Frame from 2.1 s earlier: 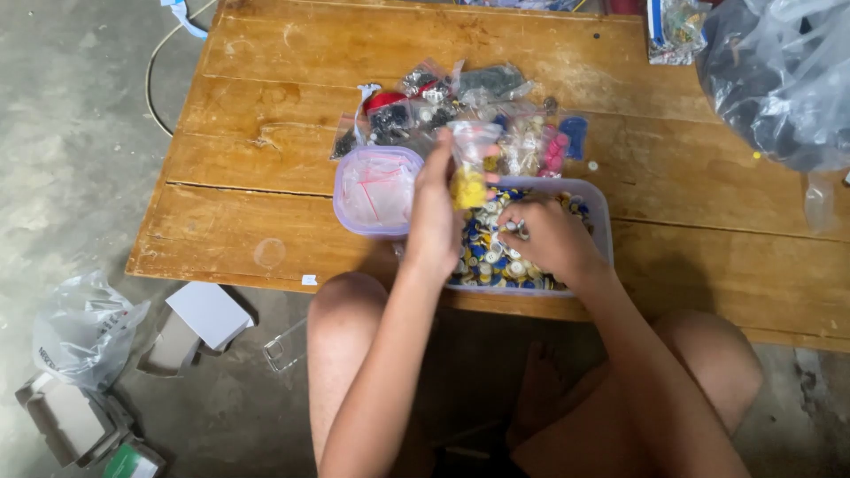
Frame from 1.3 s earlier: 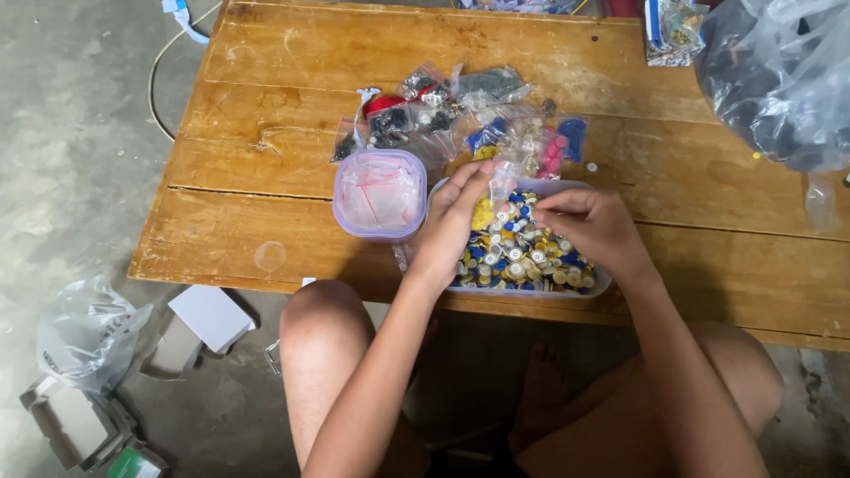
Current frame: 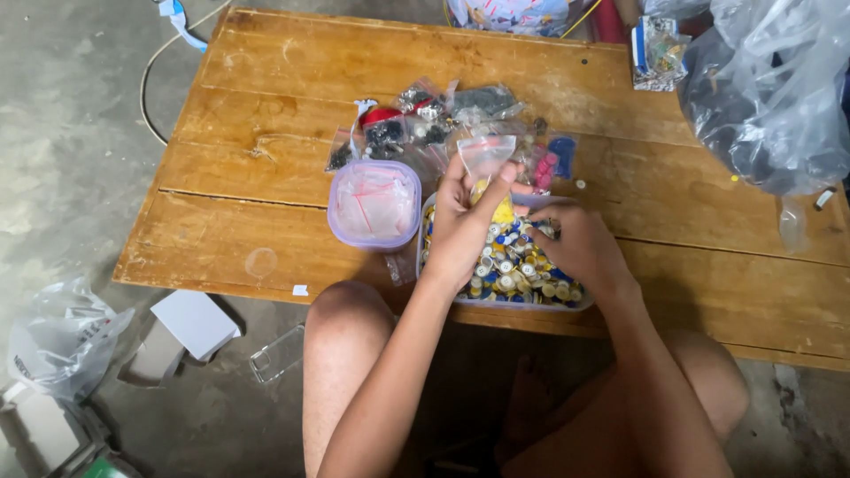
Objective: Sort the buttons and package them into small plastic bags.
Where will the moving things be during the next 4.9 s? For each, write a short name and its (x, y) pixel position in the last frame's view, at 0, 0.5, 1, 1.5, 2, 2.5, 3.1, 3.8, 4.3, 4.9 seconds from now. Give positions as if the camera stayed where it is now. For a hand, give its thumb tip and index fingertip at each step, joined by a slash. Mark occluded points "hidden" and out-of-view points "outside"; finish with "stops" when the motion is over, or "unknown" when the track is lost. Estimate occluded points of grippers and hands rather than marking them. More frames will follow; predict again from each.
small clear zip bag of yellow buttons: (489, 178) (461, 191) (471, 201) (464, 177) (441, 196) (484, 190) (448, 184) (437, 198) (462, 193) (461, 196)
left hand: (507, 169)/(496, 146) (482, 179)/(474, 167) (490, 182)/(487, 182) (454, 153)/(468, 156) (436, 173)/(439, 159) (484, 157)/(497, 153) (446, 158)/(462, 153) (435, 172)/(449, 168) (461, 165)/(469, 162) (463, 169)/(473, 165)
right hand: (530, 224)/(528, 216) (457, 254)/(476, 224) (481, 252)/(492, 240) (521, 227)/(523, 218) (450, 263)/(448, 242) (474, 239)/(484, 240) (481, 239)/(479, 231) (479, 225)/(471, 218) (474, 227)/(472, 228) (472, 226)/(470, 227)

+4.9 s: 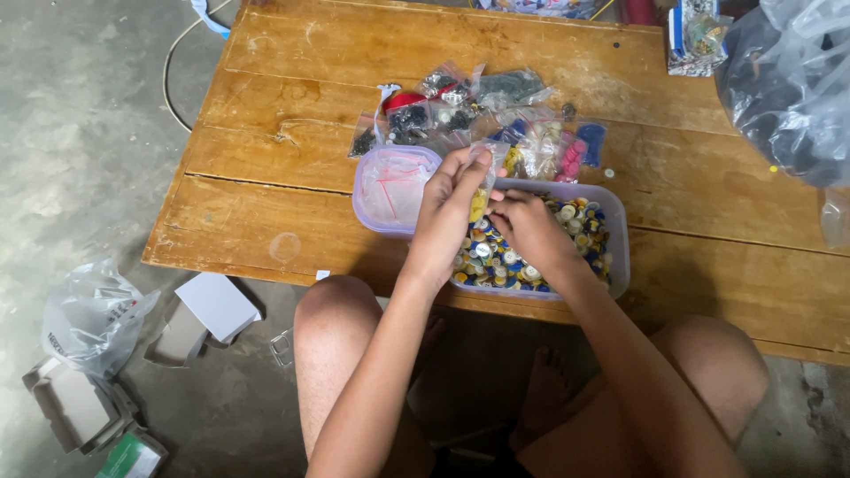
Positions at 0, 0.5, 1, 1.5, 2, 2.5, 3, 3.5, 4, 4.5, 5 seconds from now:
small clear zip bag of yellow buttons: (482, 183) (509, 182) (491, 177) (505, 181) (468, 179) (475, 179) (469, 185) (508, 203) (506, 199) (520, 199) (512, 190)
yellow button with white back: hidden hidden hidden hidden hidden hidden (510, 203) (531, 178) (524, 185) (548, 171) hidden
left hand: (485, 156)/(494, 151) (515, 152)/(523, 148) (494, 147)/(503, 144) (510, 149)/(518, 146) (467, 149)/(478, 146) (474, 149)/(484, 145) (473, 160)/(483, 156) (518, 191)/(528, 177) (518, 186)/(529, 174) (510, 179)/(532, 181) (548, 205)/(530, 168)
right hand: (489, 215)/(488, 217) (494, 218)/(505, 222) (495, 214)/(496, 221) (503, 223)/(507, 229) (497, 231)/(495, 227) (493, 229)/(494, 228) (515, 202)/(507, 194) (539, 181)/(529, 168) (534, 183)/(523, 176) (564, 172)/(548, 156) (530, 218)/(538, 212)

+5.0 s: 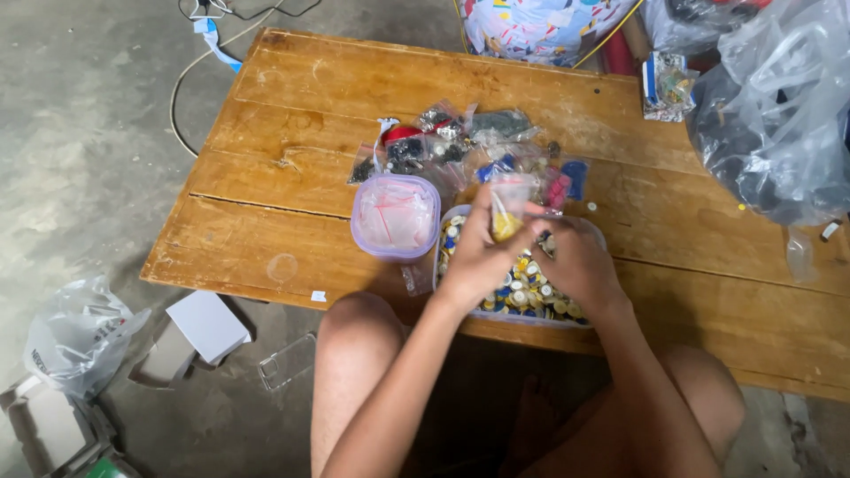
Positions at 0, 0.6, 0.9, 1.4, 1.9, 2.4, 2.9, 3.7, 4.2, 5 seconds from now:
small clear zip bag of yellow buttons: (510, 208) (514, 208) (470, 211) (471, 209) (485, 203) (466, 212) (490, 204) (428, 210) (428, 210) (458, 216)
left hand: (542, 223)/(526, 189) (541, 215)/(528, 187) (448, 179)/(453, 179) (450, 179)/(475, 182) (459, 166)/(504, 177) (443, 177)/(464, 179) (463, 170)/(487, 173) (453, 226)/(442, 185) (449, 221)/(442, 194) (482, 224)/(472, 202)
right hand: (525, 237)/(533, 232) (494, 265)/(499, 250) (496, 252)/(488, 233) (475, 289)/(471, 274) (508, 263)/(508, 249) (471, 284)/(462, 259) (509, 257)/(511, 255) (465, 264)/(461, 254) (468, 261)/(468, 253) (498, 230)/(488, 222)

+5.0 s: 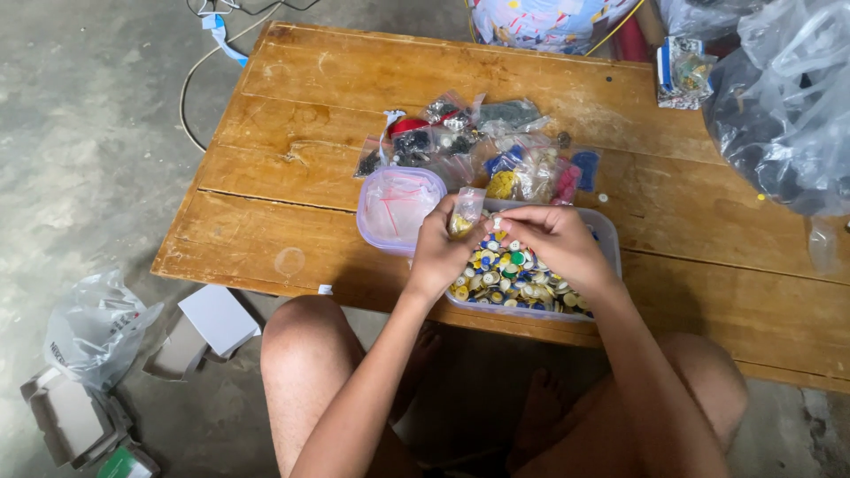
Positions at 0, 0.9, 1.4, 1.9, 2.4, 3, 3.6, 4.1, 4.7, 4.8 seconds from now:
small clear zip bag of yellow buttons: (465, 212) (484, 217) (496, 228) (495, 243) (500, 238) (484, 209) (467, 214) (487, 208) (505, 200) (505, 210)
yellow button with white back: (498, 222) (517, 227) (540, 207) (529, 227) hidden hidden hidden hidden hidden hidden
yellow button with white back: hidden hidden hidden hidden hidden hidden hidden hidden (554, 196) (569, 188)
left hand: (490, 220)/(480, 198) (510, 225)/(505, 199) (518, 223)/(512, 225) (514, 255)/(506, 228) (518, 247)/(508, 223) (476, 183)/(480, 187) (457, 174)/(482, 193) (472, 169)/(497, 187) (523, 185)/(520, 176) (530, 206)/(518, 184)
right hand: (507, 227)/(497, 219) (523, 220)/(506, 221) (554, 222)/(528, 203) (535, 236)/(504, 220) (534, 235)/(509, 200) (518, 256)/(520, 258) (507, 270)/(507, 264) (503, 265)/(498, 258) (560, 201)/(557, 190) (578, 191)/(576, 177)

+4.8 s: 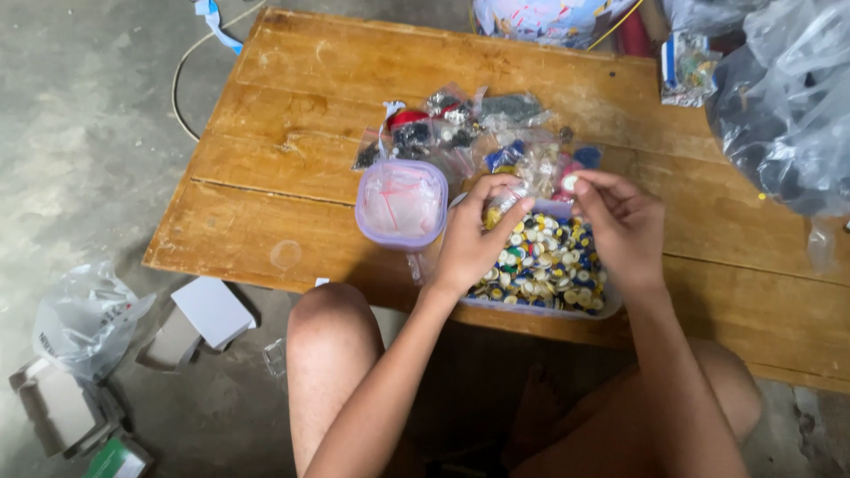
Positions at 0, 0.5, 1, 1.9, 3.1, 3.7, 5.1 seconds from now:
small clear zip bag of yellow buttons: (505, 204) (518, 216) (469, 189) (499, 187) (472, 196) (489, 190) (475, 205)
yellow button with white back: (570, 182) (544, 199) hidden hidden hidden hidden hidden
left hand: (530, 200)/(518, 178) (544, 223)/(534, 192) (481, 173)/(468, 170) (518, 174)/(502, 166) (457, 160)/(483, 167) (462, 157)/(494, 169) (503, 212)/(492, 183)
right hand: (579, 185)/(577, 171) (552, 199)/(545, 186) (522, 236)/(512, 224) (519, 233)/(523, 225) (544, 240)/(536, 226) (495, 248)/(500, 243) (515, 214)/(510, 203)

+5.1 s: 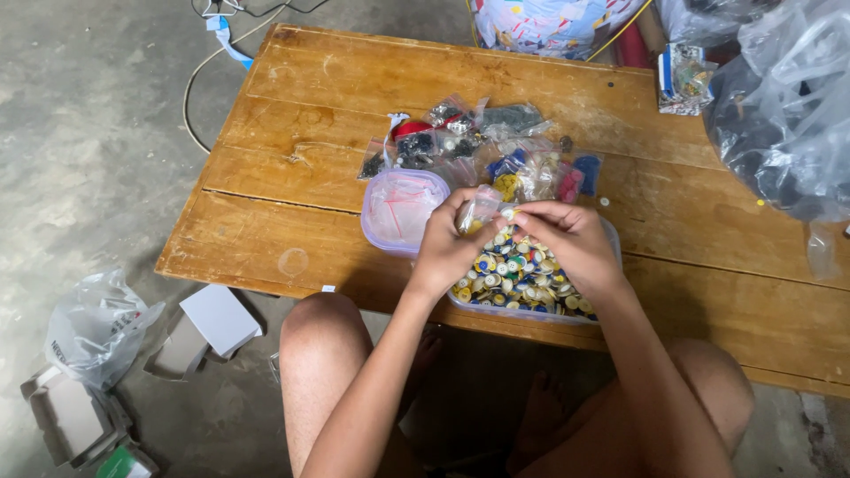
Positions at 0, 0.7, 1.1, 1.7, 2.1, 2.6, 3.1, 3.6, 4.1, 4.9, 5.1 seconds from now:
small clear zip bag of yellow buttons: (478, 211) (499, 216) (466, 205) (457, 188) (468, 191) (473, 200) (490, 204) (483, 208) (486, 207) stops
left hand: (505, 218)/(495, 190) (527, 203)/(527, 202) (461, 175)/(466, 183) (488, 187)/(455, 177) (484, 174)/(491, 191) (480, 174)/(486, 178) (478, 167)/(507, 187) (476, 172)/(498, 187) (479, 174)/(502, 187) (487, 175)/(508, 188) (487, 175)/(508, 191)
right hand: (517, 220)/(512, 210) (532, 204)/(523, 193) (540, 242)/(538, 232) (541, 255)/(565, 251) (523, 237)/(501, 219) (518, 271)/(519, 283) (548, 241)/(528, 231) (530, 263)/(523, 261) (535, 247)/(522, 245) (523, 265)/(518, 259) (505, 254)/(494, 247)

